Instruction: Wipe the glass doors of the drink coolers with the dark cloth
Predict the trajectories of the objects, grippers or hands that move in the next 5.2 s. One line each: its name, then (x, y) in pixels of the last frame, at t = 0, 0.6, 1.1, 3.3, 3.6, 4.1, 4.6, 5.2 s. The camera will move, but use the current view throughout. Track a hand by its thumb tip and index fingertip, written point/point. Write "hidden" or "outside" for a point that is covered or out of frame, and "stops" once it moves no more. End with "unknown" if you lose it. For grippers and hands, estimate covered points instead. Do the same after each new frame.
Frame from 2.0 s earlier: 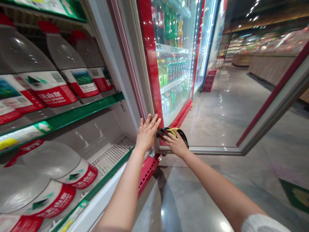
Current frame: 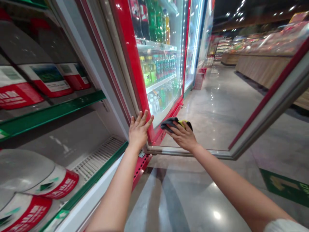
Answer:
dark gray and yellow cloth: (176, 125) (205, 125) (209, 125) hidden (203, 129) (193, 129) (186, 134) (173, 143)
red-framed glass cooler door: (203, 74) (193, 73) (192, 73) (195, 73) (196, 72) (187, 76) (192, 77) (192, 83)
left hand: (143, 128)/(154, 116) (163, 137)/(172, 127) (164, 137)/(172, 126) (174, 135)/(184, 127) (174, 135)/(183, 127) (165, 136)/(174, 127) (155, 136)/(166, 127) (154, 137)/(166, 128)
right hand: (175, 136)/(165, 132) (194, 132)/(191, 123) (198, 130)/(202, 120) unknown

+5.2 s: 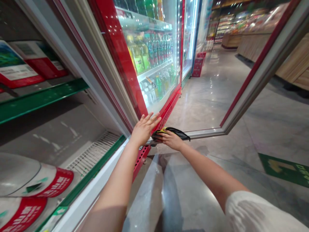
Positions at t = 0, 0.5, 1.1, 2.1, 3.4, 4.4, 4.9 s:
dark gray and yellow cloth: (170, 134) (167, 135) (198, 110) (190, 107) (183, 139) (210, 137) (222, 135)
red-framed glass cooler door: (188, 64) (189, 64) (186, 60) (195, 49) (193, 67) (199, 61) (188, 55)
left hand: (149, 129)/(161, 119) (151, 128)/(161, 119) (149, 127)/(160, 118) (154, 130)/(162, 118) (159, 128)/(172, 119) (167, 130)/(177, 120) (185, 135)/(196, 127)
right hand: (163, 141)/(155, 141) (156, 142)/(150, 141) (197, 121)/(188, 117) (182, 120)/(175, 112) (174, 147)/(167, 146) (205, 143)/(196, 143) (215, 140)/(208, 138)

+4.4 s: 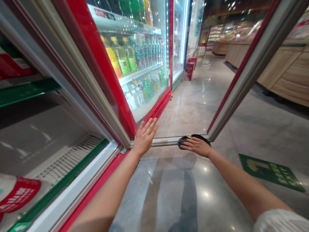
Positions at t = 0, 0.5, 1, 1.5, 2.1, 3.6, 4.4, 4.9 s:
dark gray and yellow cloth: (194, 140) (205, 138) (203, 139) (216, 128) (228, 118) (246, 134) hidden hidden
red-framed glass cooler door: (179, 68) (170, 61) (170, 59) (174, 62) (172, 53) (183, 25) hidden hidden
left hand: (150, 134)/(159, 124) (169, 139)/(180, 131) (168, 137)/(179, 129) (167, 138)/(179, 131) (167, 137)/(179, 131) (219, 138)/(231, 122) unknown
right hand: (190, 146)/(181, 147) (200, 143)/(193, 141) (203, 143)/(197, 141) (217, 131)/(210, 127) (234, 119)/(230, 110) (252, 126)/(254, 119) unknown

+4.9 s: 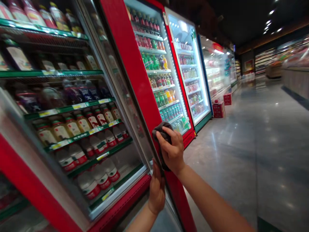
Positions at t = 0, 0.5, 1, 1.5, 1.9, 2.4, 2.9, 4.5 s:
dark gray and yellow cloth: (163, 135) (161, 151) (159, 174) outside outside outside outside hidden
red-framed glass cooler door: (135, 106) (134, 112) (128, 123) (108, 144) (108, 159) (109, 163) (104, 168) (90, 155)
left hand: (161, 179)/(156, 166) (162, 187)/(154, 170) (146, 197)/(144, 177) (117, 219)/(118, 192) outside/(113, 215) outside outside outside
right hand: (165, 147)/(157, 141) (161, 154)/(151, 151) (158, 183)/(149, 183) outside outside outside outside unknown

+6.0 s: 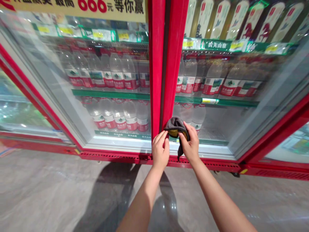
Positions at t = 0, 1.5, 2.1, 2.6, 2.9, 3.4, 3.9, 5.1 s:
dark gray and yellow cloth: (177, 130) (181, 152) (184, 157) (185, 157) (193, 157) (209, 157) (216, 157) (229, 154)
left hand: (166, 138)/(170, 132) (159, 157)/(167, 144) (159, 160)/(169, 147) (162, 161)/(169, 148) (162, 165)/(169, 153) (169, 166)/(175, 155) (194, 170)/(203, 160) (204, 157)/(213, 153)
right hand: (180, 133)/(182, 122) (174, 155)/(168, 153) (175, 161)/(169, 158) (177, 160)/(171, 156) (187, 161)/(179, 158) (203, 161)/(196, 156) (214, 157)/(229, 156) (239, 149)/(244, 149)

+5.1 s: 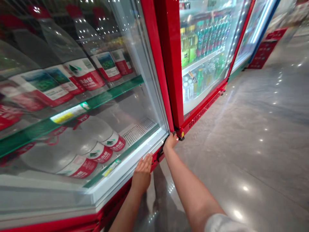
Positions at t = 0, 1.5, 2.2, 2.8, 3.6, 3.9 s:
dark gray and yellow cloth: (167, 141) (162, 139) (148, 154) (160, 135) (172, 137) (169, 125)
left hand: (148, 170)/(153, 156) (140, 178)/(145, 164) (126, 195)/(133, 179) (122, 195)/(131, 179) (134, 178)/(139, 163) (138, 170)/(139, 155)
right hand: (170, 131)/(173, 126) (162, 144)/(163, 134) (153, 153)/(149, 143) (161, 137)/(162, 126) (171, 133)/(171, 122) (169, 124)/(171, 112)

